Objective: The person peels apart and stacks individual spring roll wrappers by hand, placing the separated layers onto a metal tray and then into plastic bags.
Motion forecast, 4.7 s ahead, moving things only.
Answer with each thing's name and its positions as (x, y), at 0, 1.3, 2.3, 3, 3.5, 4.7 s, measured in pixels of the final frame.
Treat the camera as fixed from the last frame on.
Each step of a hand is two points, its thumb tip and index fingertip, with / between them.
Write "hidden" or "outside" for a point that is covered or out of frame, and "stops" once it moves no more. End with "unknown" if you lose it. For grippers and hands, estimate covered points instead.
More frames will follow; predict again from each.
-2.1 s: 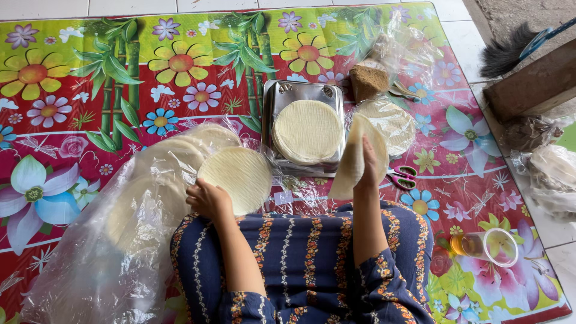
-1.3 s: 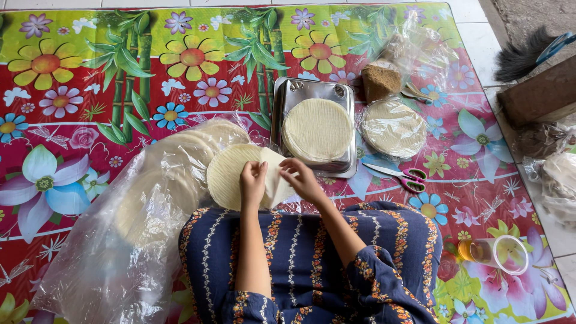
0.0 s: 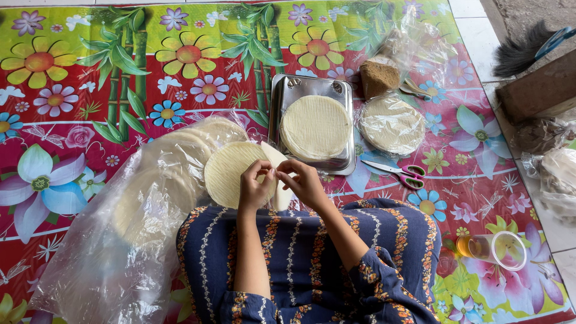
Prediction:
round spring roll wrapper: (277, 176) (287, 163) (287, 167) (291, 170) (287, 167) (295, 174)
left hand: (273, 169)/(274, 168) (286, 172)/(281, 174) (260, 161)/(261, 164) (270, 165)/(271, 164) (253, 162)/(255, 161) (263, 161)/(265, 172)
right hand: (278, 173)/(279, 171) (286, 169)/(291, 171) (295, 163)/(297, 164) (294, 159)/(297, 158) (295, 160)/(298, 160) (306, 152)/(306, 154)

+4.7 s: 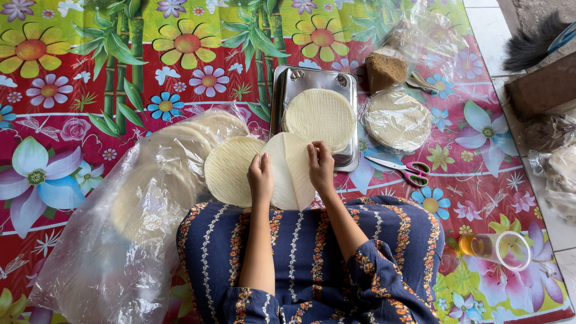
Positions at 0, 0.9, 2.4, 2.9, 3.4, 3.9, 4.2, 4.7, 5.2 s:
round spring roll wrapper: (299, 169) (324, 129) hidden hidden hidden hidden hidden hidden hidden
round spring roll wrapper: (280, 174) (232, 179) (312, 143) (318, 132) (317, 127) (317, 127) (318, 125) stops
round spring roll wrapper: (236, 171) (236, 171) (236, 171) (245, 177) (249, 171) (256, 168) (257, 168) (260, 167) (272, 162)
left hand: (266, 156)/(268, 167) (213, 170)/(213, 163) (231, 162)/(235, 157) (226, 183)/(204, 174) (223, 168)/(220, 169) (233, 161)/(232, 162) (244, 163)/(240, 163) (265, 169)/(257, 166) (244, 162)/(241, 163)
right hand: (310, 147)/(310, 149) (339, 110)/(342, 110) (331, 123)/(335, 121) (337, 113)/(342, 97) (311, 138)/(314, 128) (306, 148)/(308, 144) (287, 155)/(290, 148) (265, 170)/(262, 173) (292, 155)/(289, 156)

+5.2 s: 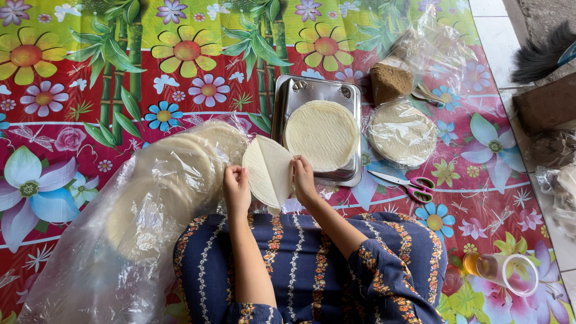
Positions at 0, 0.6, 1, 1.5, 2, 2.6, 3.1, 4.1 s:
round spring roll wrapper: (275, 171) (295, 159) (345, 149) (331, 131) (325, 136) stops
round spring roll wrapper: (258, 176) (255, 174) (246, 187) (235, 179) (251, 182) (255, 182) (278, 162) (386, 120)
round spring roll wrapper: hidden hidden hidden hidden hidden hidden (259, 159) (233, 192)
left hand: (245, 169)/(241, 169) (220, 168)/(223, 167) (192, 178)/(202, 167) (219, 169)/(220, 165) (250, 169)/(249, 165) (268, 174)/(268, 172) (256, 171)/(256, 169) (209, 188)/(213, 176)
right hand: (294, 161)/(290, 162) (310, 141)/(306, 145) (377, 122)/(372, 121) (313, 133)/(312, 129) (304, 151)/(304, 145) (274, 172)/(274, 172) (299, 151)/(295, 154) (389, 100)/(386, 98)

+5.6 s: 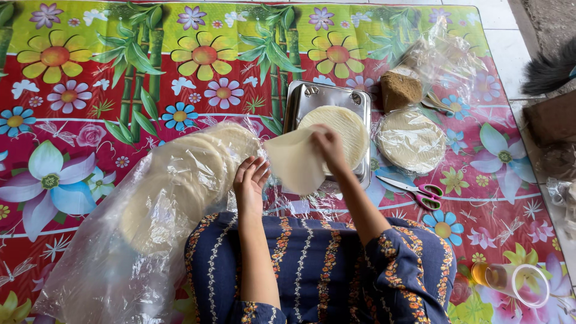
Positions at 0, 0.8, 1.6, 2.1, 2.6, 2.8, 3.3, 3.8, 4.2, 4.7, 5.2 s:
stack of spring roll wrappers: (337, 137) (337, 137) (337, 137) (337, 137) (331, 139) (332, 138) (334, 136) (332, 135) (324, 136) (318, 132) (370, 147)
small clear plastic bag: (320, 198) (320, 198) (320, 198) (320, 198) (320, 198) (320, 198) (320, 198) (320, 198) (320, 198) (320, 198) (318, 182)
round spring roll wrapper: (297, 159) (350, 131) (333, 137) (332, 137) hidden hidden hidden hidden hidden hidden hidden
left hand: (253, 167)/(253, 158) (249, 167)/(252, 158) (250, 167)/(254, 159) (260, 167)/(264, 160) (315, 156)/(293, 144) (319, 157)/(304, 155) (318, 152)/(308, 150) (317, 153)/(313, 153) (320, 147)/(314, 146) (322, 148)/(323, 147) (346, 207)/(329, 192)
right hand: (316, 134)/(311, 131) (368, 107)/(367, 105) (314, 147)/(315, 144) (310, 161)/(313, 153) (345, 137)/(367, 127) (347, 136)/(363, 134) (348, 134)/(367, 130) (347, 131)/(355, 127) (333, 146)/(330, 123) (327, 155)/(326, 130) (381, 154)/(383, 135)

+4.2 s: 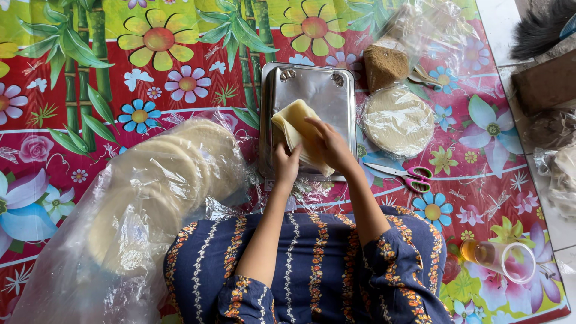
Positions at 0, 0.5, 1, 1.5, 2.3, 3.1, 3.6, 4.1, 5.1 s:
stack of spring roll wrappers: (302, 135) (295, 130) (352, 142) (372, 180) (301, 193) (315, 157) (318, 157) (320, 137) (312, 129)
small clear plastic bag: (306, 189) (306, 189) (300, 179) (300, 167) (288, 185) (313, 147) (318, 159) (325, 144) (315, 139)
left hand: (300, 143)/(295, 141) (302, 144)/(303, 141) (331, 201)/(314, 186) (315, 174)/(313, 172) (363, 214)/(368, 217) (352, 207)/(349, 203) (372, 217)/(373, 213) (334, 199)/(333, 168) (314, 189)/(303, 174)
right hand: (314, 142)/(308, 117) (309, 151)/(305, 125) (365, 147)/(366, 126) (390, 185)/(386, 166) (320, 202)/(320, 190) (328, 172)/(334, 158) (315, 168)/(322, 149) (331, 150)/(333, 141) (289, 146)/(298, 121)

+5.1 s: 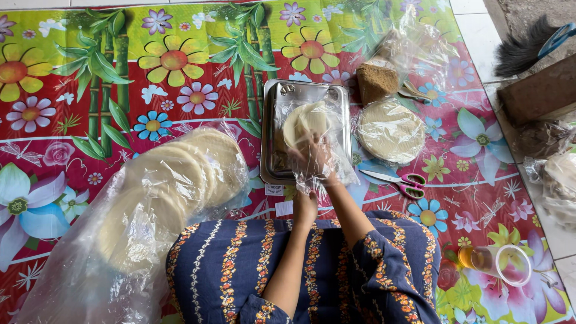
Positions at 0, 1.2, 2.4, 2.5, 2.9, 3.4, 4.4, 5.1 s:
stack of spring roll wrappers: (310, 132) (326, 140) (325, 136) (324, 138) (322, 138) (323, 138) (325, 159) (321, 156)
small clear plastic bag: (312, 142) (327, 143) (324, 145) (325, 146) (322, 144) (325, 143) (325, 159) (320, 162)
left hand: (313, 192)/(302, 178) (318, 191)/(306, 175) (319, 192)/(306, 177) (319, 191)/(306, 177) (313, 187)/(303, 175) (294, 176)/(296, 186) (312, 176)/(293, 136) (320, 211)/(306, 186)
right hand: (288, 150)/(297, 127) (339, 152)/(347, 140) (308, 156)/(309, 150) (307, 154)/(306, 149) (307, 165)/(309, 151) (345, 202)/(346, 172) (349, 186)/(356, 160) (335, 194)/(340, 189)

